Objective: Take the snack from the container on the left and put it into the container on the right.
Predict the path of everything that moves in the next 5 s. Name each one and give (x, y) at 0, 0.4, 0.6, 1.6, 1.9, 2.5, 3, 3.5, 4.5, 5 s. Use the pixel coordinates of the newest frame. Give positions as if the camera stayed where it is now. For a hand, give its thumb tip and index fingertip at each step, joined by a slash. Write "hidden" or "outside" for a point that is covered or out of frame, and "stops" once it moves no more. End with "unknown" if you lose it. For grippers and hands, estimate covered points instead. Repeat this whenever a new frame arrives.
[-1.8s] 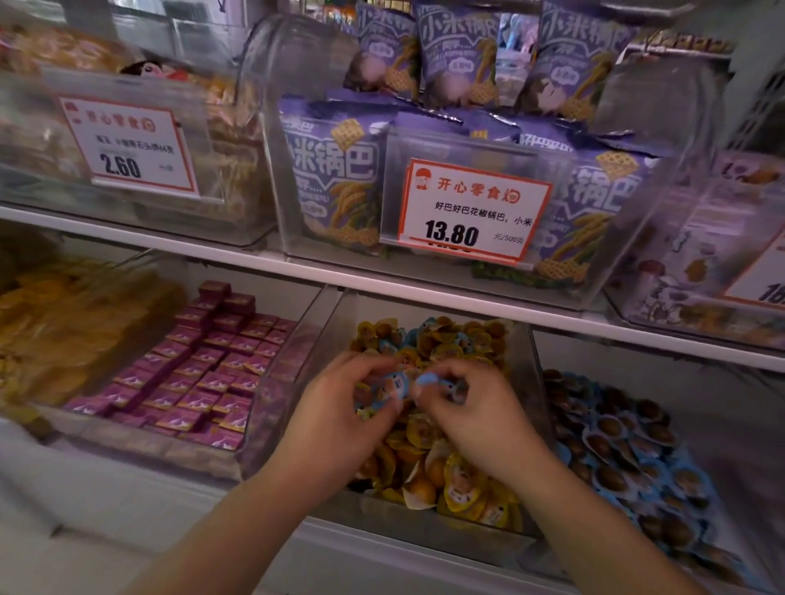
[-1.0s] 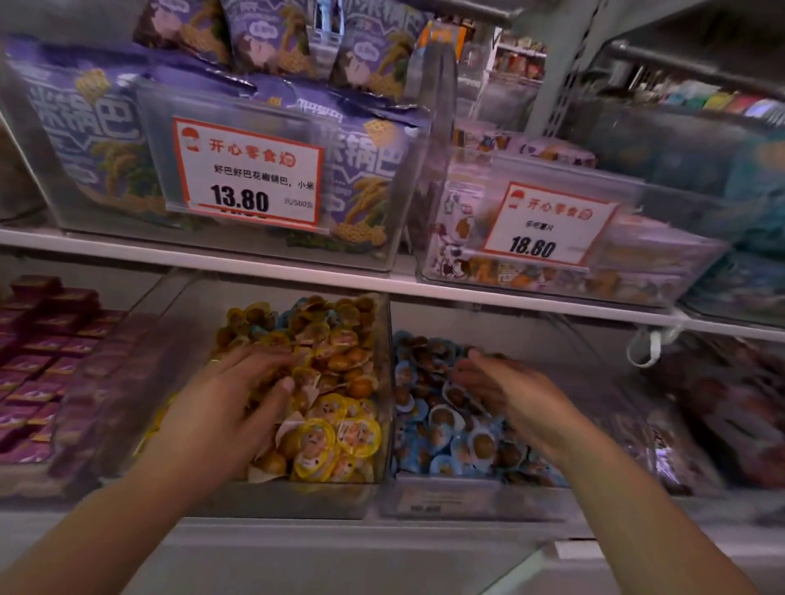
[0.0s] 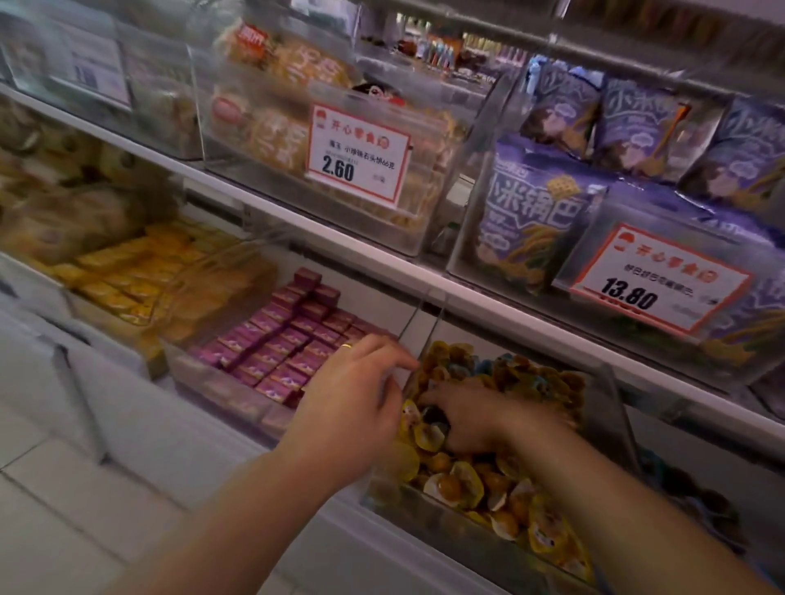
bunch of blue snack cups: (434, 418) (455, 392) (507, 397) (519, 427) (502, 438) (758, 502) hidden hidden hidden hidden
bunch of blue snack cups: hidden hidden hidden (491, 413) (468, 431) (532, 441) (507, 408) (453, 406) (452, 396) (479, 424)
left hand: (395, 380)/(419, 368) (410, 377)/(435, 367) (470, 411)/(489, 395) (486, 404)/(500, 390) (475, 430)/(490, 403) (530, 430)/(539, 413) (504, 398)/(520, 391) (454, 398)/(468, 378) (454, 394)/(469, 379) (466, 420)/(472, 400)
right hand: (434, 439)/(408, 406) (450, 387)/(446, 373) (490, 392)/(492, 372) (519, 415)/(510, 390) (486, 446)/(483, 421) (696, 473)/(695, 458) (672, 441)/(641, 422) (449, 370)/(457, 362) (463, 365)/(460, 358) (518, 403)/(510, 400)

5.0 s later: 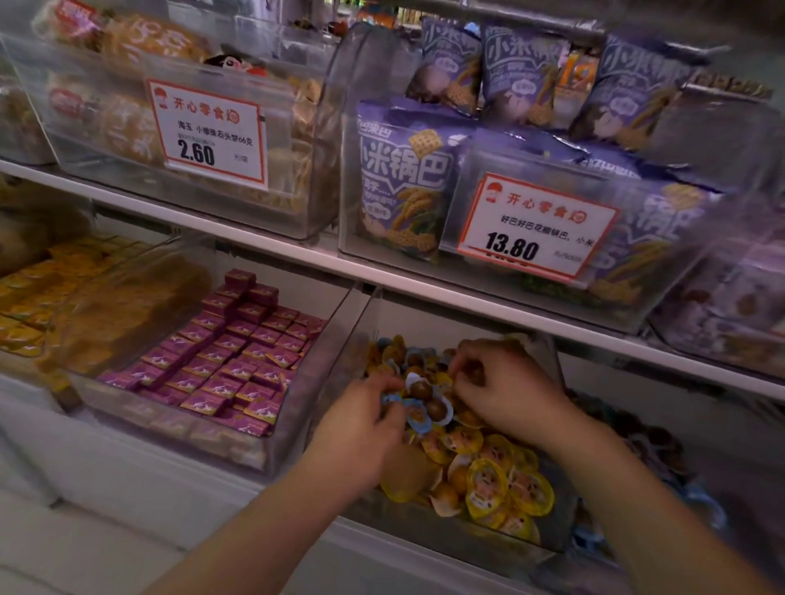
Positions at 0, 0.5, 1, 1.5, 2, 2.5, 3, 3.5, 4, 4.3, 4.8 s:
bunch of blue snack cups: (415, 404) (405, 394) (495, 415) (663, 415) hidden hidden hidden hidden hidden hidden hidden
bunch of blue snack cups: hidden hidden hidden hidden hidden (366, 378) (424, 319) (377, 365) (376, 364) (431, 316) hidden
left hand: (401, 401)/(408, 380) (415, 393)/(412, 371) (503, 411)/(509, 371) (517, 468)/(520, 421) (455, 446)/(452, 411) (421, 445)/(424, 402) (419, 429)/(418, 392) (421, 436)/(408, 419) (420, 438)/(405, 425) (419, 412)/(416, 399) (489, 472)/(486, 433)
right hand: (454, 376)/(446, 374) (425, 377)/(417, 357) (527, 371)/(467, 380) (632, 397)/(634, 403) (645, 398)/(629, 391) (359, 395)/(364, 371) (403, 332)/(398, 330) (377, 381)/(377, 375) (365, 380)/(365, 358) (409, 308)/(413, 325) (655, 425)/(631, 415)

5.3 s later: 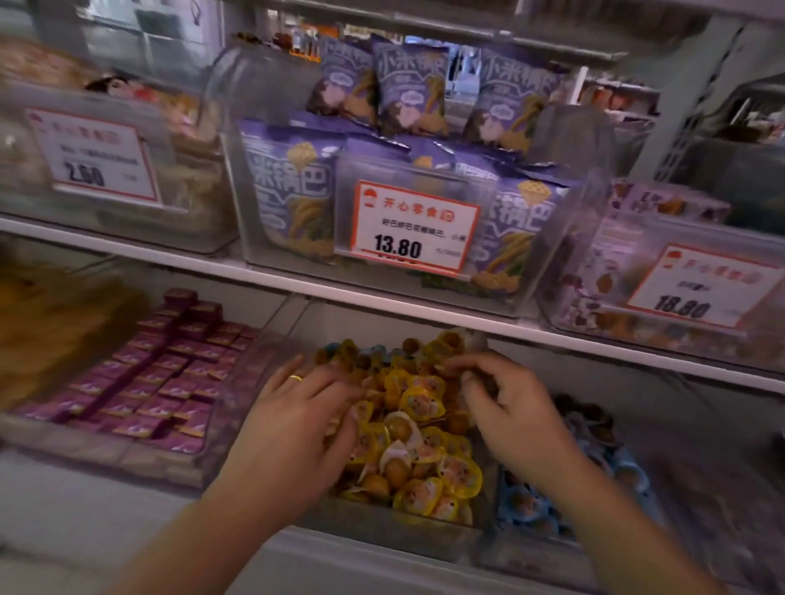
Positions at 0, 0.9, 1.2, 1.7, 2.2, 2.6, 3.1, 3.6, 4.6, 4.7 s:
bunch of blue snack cups: hidden (324, 358) (335, 343) (372, 385) (409, 380) (407, 433) (430, 387) (420, 413) hidden hidden
left hand: (351, 414)/(363, 401) (265, 402)/(295, 367) (273, 396)/(294, 371) (369, 425)/(372, 380) (339, 423)/(353, 396) (280, 445)/(307, 429) (257, 490)/(284, 461) (386, 383)/(392, 384) (395, 417)/(396, 402) (367, 417)/(376, 403)
right hand: (462, 372)/(438, 364) (316, 384)/(342, 374) (319, 350)/(327, 354) (374, 359)/(365, 365) (390, 371)/(387, 360) (387, 455)/(381, 407) (418, 374)/(406, 373) (428, 381)/(402, 392) (575, 377)/(559, 367) (535, 369)/(518, 358)

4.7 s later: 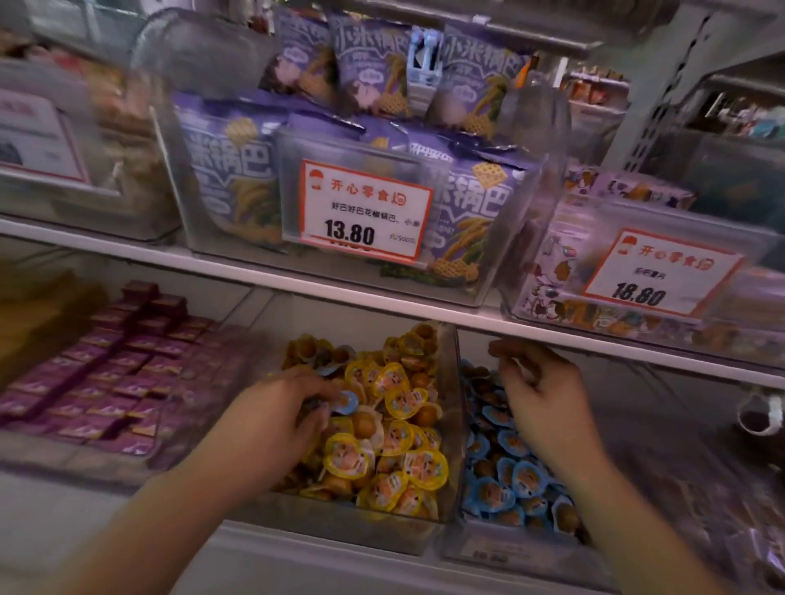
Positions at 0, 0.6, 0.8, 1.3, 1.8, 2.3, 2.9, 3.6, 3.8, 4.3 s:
bunch of blue snack cups: (345, 402) (329, 399) (331, 396) (303, 401) (371, 393) (505, 396) hidden hidden hidden hidden
bunch of blue snack cups: hidden hidden hidden hidden hidden hidden hidden (329, 326) (298, 339) hidden
left hand: (331, 412)/(341, 397) (339, 406)/(333, 360) (336, 393)/(324, 375) (310, 401)/(305, 387) (361, 382)/(348, 361) (378, 397)/(387, 372) (225, 370)/(261, 344) (216, 378)/(239, 350) (220, 377)/(240, 347) (225, 372)/(248, 347)
right hand: (502, 359)/(485, 349) (326, 378)/(317, 375) (326, 349)/(327, 350) (309, 357)/(328, 345) (371, 383)/(352, 392) (496, 348)/(483, 356) (382, 366)/(364, 359) (316, 334)/(324, 349) (288, 340)/(292, 347) (289, 354)/(307, 365)

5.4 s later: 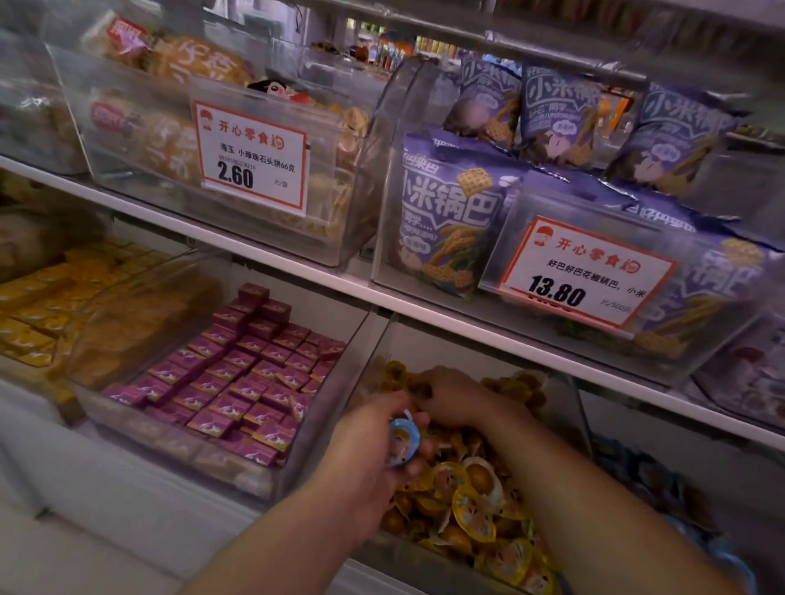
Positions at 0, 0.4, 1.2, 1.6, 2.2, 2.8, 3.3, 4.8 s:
bunch of blue snack cups: (404, 440) (444, 406) hidden hidden hidden hidden hidden hidden
bunch of blue snack cups: hidden hidden hidden hidden hidden hidden (478, 390) (491, 449)
left hand: (409, 407)/(417, 405) (438, 414)/(414, 336) (554, 525)/(535, 451) (519, 507)/(493, 466) (456, 493)/(436, 432) (449, 451)/(421, 464) (473, 461)/(449, 406) (407, 415)/(434, 402)
right hand: (406, 397)/(408, 404) (471, 382)/(446, 379) (632, 469)/(616, 482) (597, 421)/(579, 417) (394, 376)/(411, 388) (424, 407)/(419, 409) (489, 360)/(487, 375) (451, 414)/(444, 411)

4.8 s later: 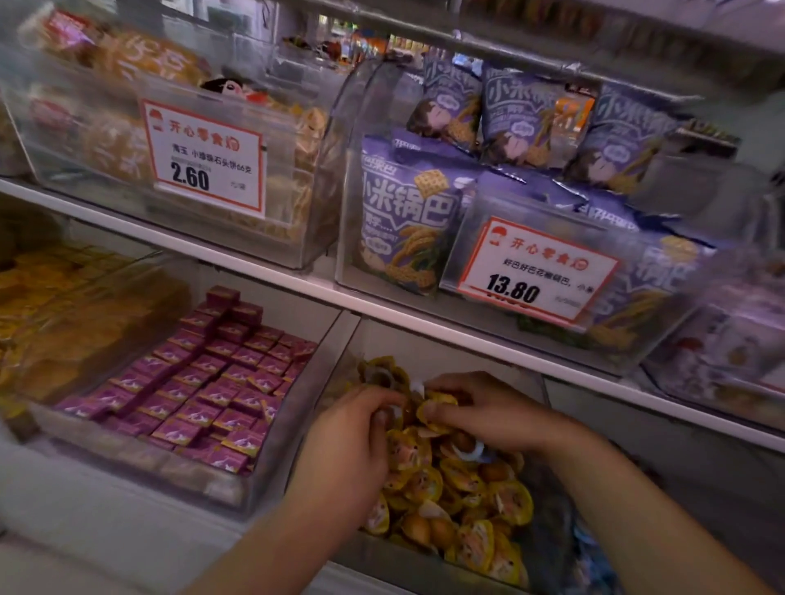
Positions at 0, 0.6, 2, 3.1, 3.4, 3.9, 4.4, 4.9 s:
bunch of blue snack cups: (464, 444) (473, 450) (541, 432) hidden hidden hidden hidden hidden
blue snack cup: hidden (392, 382) (392, 382) (392, 382) (387, 387) (394, 379) (427, 402) (467, 411)
left hand: (380, 414)/(406, 401) (477, 456)/(478, 439) (531, 475)/(532, 404) (419, 456)/(409, 418) (417, 468)/(401, 434) (410, 465)/(404, 438) (444, 439)/(431, 382) (477, 467)/(451, 436)
right hand: (424, 411)/(418, 409) (497, 463)/(475, 442) (518, 420)/(503, 410) (428, 390)/(413, 371) (379, 412)/(368, 376) (377, 394)/(377, 382) (423, 380)/(417, 367) (460, 403)/(460, 380)

